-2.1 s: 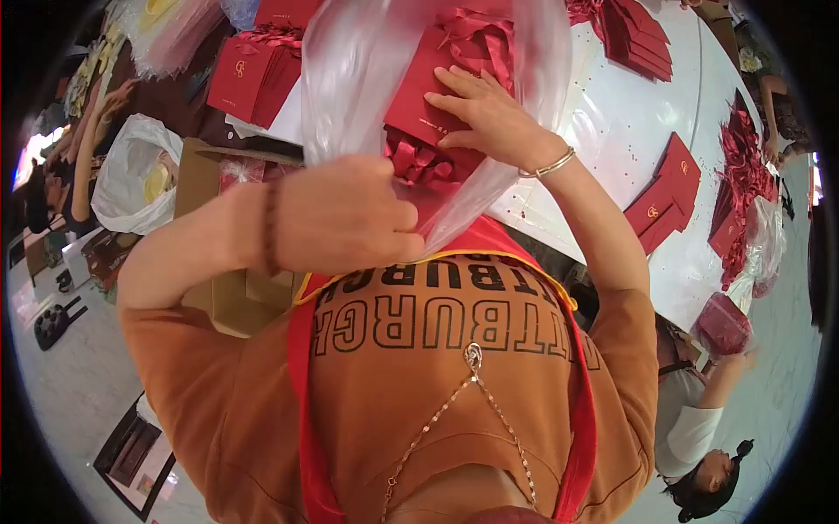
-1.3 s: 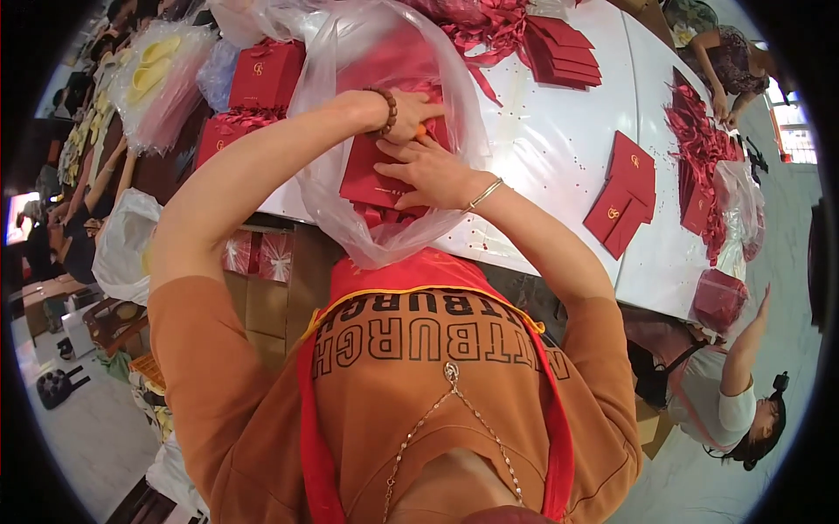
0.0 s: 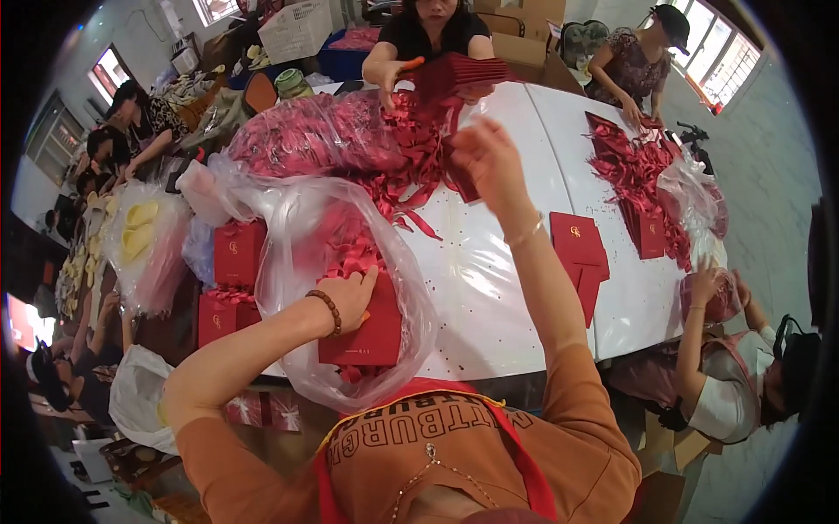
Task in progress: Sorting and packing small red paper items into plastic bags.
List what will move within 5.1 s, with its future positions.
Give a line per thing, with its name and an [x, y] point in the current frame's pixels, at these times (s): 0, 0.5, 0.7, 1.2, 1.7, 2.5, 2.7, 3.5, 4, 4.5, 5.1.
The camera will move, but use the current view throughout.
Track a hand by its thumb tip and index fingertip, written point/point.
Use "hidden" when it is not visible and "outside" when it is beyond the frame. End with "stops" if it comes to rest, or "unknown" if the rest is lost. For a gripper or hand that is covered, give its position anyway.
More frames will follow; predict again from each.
large clear plastic bag: [343, 288] [327, 288] [329, 285] [343, 320] [343, 320] [343, 320] [353, 315] [360, 307] [363, 310] [376, 338] [378, 334]
stack of red gift bags: [459, 75] [435, 113] [456, 127] [476, 126] [381, 193] [359, 310] [352, 328] [345, 310] [352, 306] stops
left hand: [365, 314]/[370, 269] [378, 367]/[388, 348] [377, 372]/[392, 352] [364, 210]/[387, 183] [370, 182]/[375, 14] [326, 312]/[335, 282] [327, 320]/[333, 293] [326, 314]/[329, 297] [338, 308]/[328, 283] [341, 300]/[336, 275] [348, 303]/[342, 273]
right hand: [480, 123]/[471, 121] [428, 72]/[497, 103] [453, 100]/[508, 120] [505, 123]/[516, 107] [410, 134]/outside [383, 297]/[372, 258] [386, 296]/[378, 260] [402, 298]/[382, 261] [407, 301]/[419, 255] [415, 381]/[415, 381] [393, 232]/[402, 204]

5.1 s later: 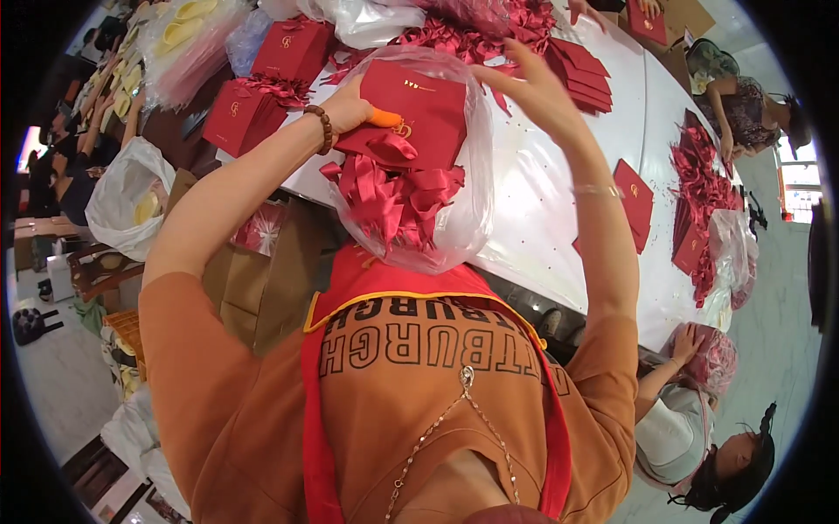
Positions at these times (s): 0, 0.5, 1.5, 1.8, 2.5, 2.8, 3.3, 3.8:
large clear plastic bag: [417, 164] [405, 116] [378, 111] [404, 138] stops
stack of red gift bags: [406, 124] [395, 111] [411, 117] [414, 107] [411, 118] [409, 114] [399, 137] [399, 137]
stack of red gift bags: [246, 115] [246, 115] [246, 115] [246, 115] [246, 115] [246, 115] [246, 115] [278, 128]
left hand: [396, 120]/[403, 91] [404, 119]/[384, 76] [403, 115]/[367, 72] [406, 120]/[381, 84] [400, 123]/[400, 93] [390, 125]/[379, 112] [261, 105]/[284, 90] [251, 117]/[250, 123]
right hand: [489, 65]/[504, 51] outside [453, 145]/[433, 128] [409, 147]/[419, 121] [405, 164]/[412, 118] [406, 162]/[410, 114] [423, 166]/[422, 118] [428, 179]/[423, 126]

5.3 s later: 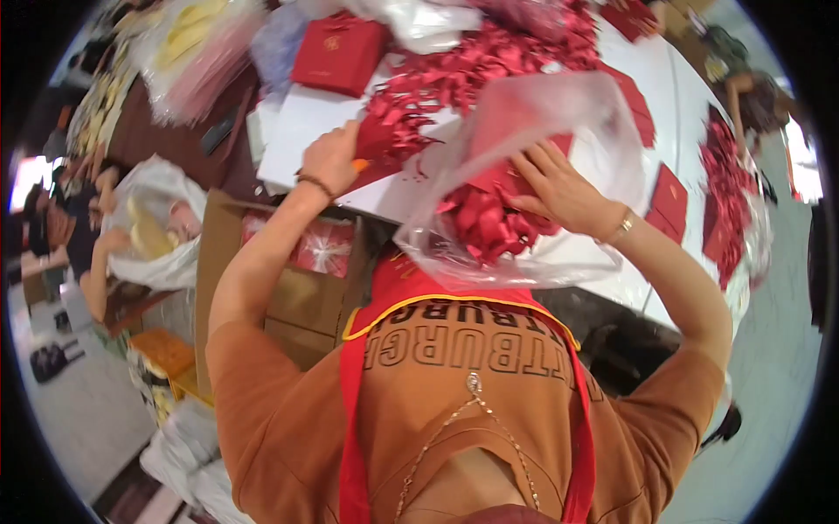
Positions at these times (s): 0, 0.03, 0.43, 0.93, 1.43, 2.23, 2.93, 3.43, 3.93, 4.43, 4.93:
large clear plastic bag: [524, 181] [524, 181] [524, 181] [524, 181] [524, 181] [524, 181] [492, 171] [526, 170] [577, 144] [563, 160] [631, 226]
stack of red gift bags: [380, 147] [378, 145] [206, 51] [525, 246] [518, 124] [518, 140] [519, 149] [523, 152] [521, 150] [523, 150] [527, 141]
left hand: [368, 158]/[355, 126] [363, 160]/[351, 128] [168, 114]/[161, 59] [514, 189]/[526, 162] [492, 94]/[503, 101] [507, 120]/[509, 110] [508, 133]/[509, 114] [520, 137]/[514, 106] [521, 131]/[497, 85] [528, 131]/[512, 82] [534, 131]/[514, 90]
right hand: [520, 203]/[521, 150] [517, 201]/[518, 147] [506, 196]/[505, 142] [499, 201]/[481, 150] [495, 197]/[483, 162] [554, 217]/[550, 176] [564, 100]/[556, 92] [573, 79]/[571, 76] [654, 54]/[654, 51] [637, 165]/[666, 102] [726, 264]/[724, 240]

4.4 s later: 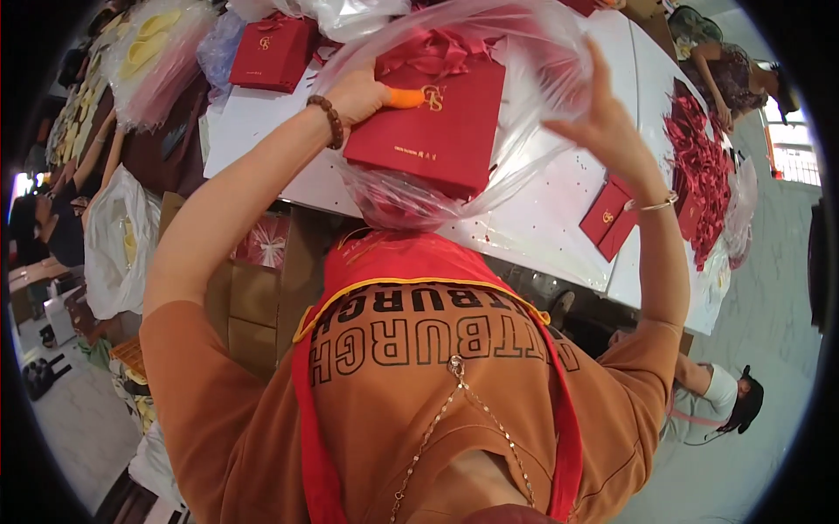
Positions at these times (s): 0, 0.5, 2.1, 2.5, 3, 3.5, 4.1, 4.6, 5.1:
large clear plastic bag: [459, 118] [495, 160] [427, 162] [424, 145] [412, 122] stops
stack of red gift bags: [427, 118] [433, 109] [441, 115] [426, 109] [425, 117] [419, 120] [415, 126] [411, 110] [411, 110]
left hand: [425, 96]/[415, 53] [434, 96]/[420, 61] [436, 92]/[404, 68] [431, 83]/[433, 55] [429, 90]/[391, 50] [424, 91]/[402, 55] [419, 96]/[391, 51] [337, 169]/[357, 144] [264, 53]/[256, 61]
right hand: [555, 115]/[583, 42] [669, 204]/[656, 165] [438, 255]/[419, 211] [434, 237]/[423, 200] [447, 130]/[468, 82] [439, 117]/[468, 77] [409, 156]/[441, 84] [426, 166]/[454, 92] [423, 164]/[450, 87]

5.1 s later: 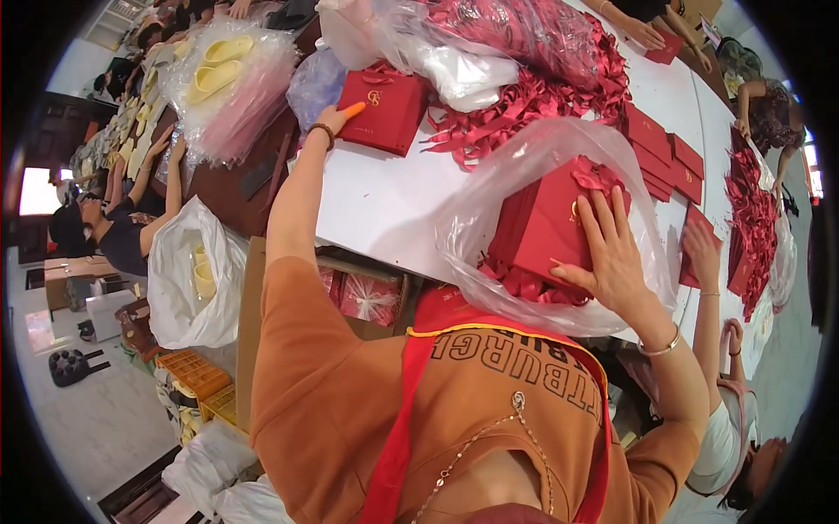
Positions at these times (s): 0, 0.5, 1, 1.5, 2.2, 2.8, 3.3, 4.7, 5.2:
stack of red gift bags: [383, 109] [391, 110] [398, 115] [380, 156] [391, 163] [381, 142] [370, 145] [368, 199] [366, 200]
left hand: [362, 103]/[349, 107] [382, 106]/[377, 104] [389, 115]/[390, 115] [368, 163]/[363, 121] [397, 177]/[377, 131] [371, 164]/[347, 137] [363, 178]/[346, 159] [374, 184]/[411, 185] [384, 166]/[431, 159]

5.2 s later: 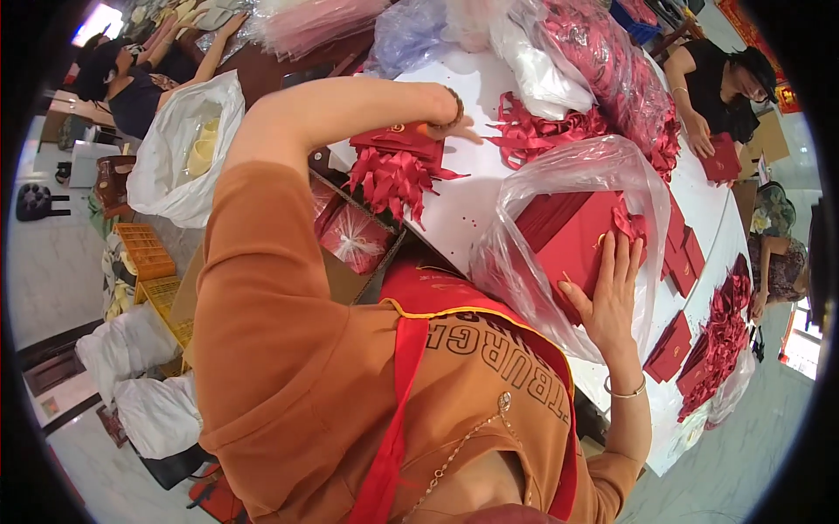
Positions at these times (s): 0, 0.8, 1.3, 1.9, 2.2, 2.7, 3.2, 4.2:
stack of red gift bags: [397, 147] [406, 136] [426, 135] [416, 144] [412, 146] [393, 128] [401, 73] [591, 221]
left hand: [431, 123]/[476, 138] [392, 127]/[390, 130] [414, 124]/[411, 109] [425, 144]/[429, 98] [418, 147]/[433, 90] [399, 118]/[400, 81] outside [592, 181]/[596, 198]

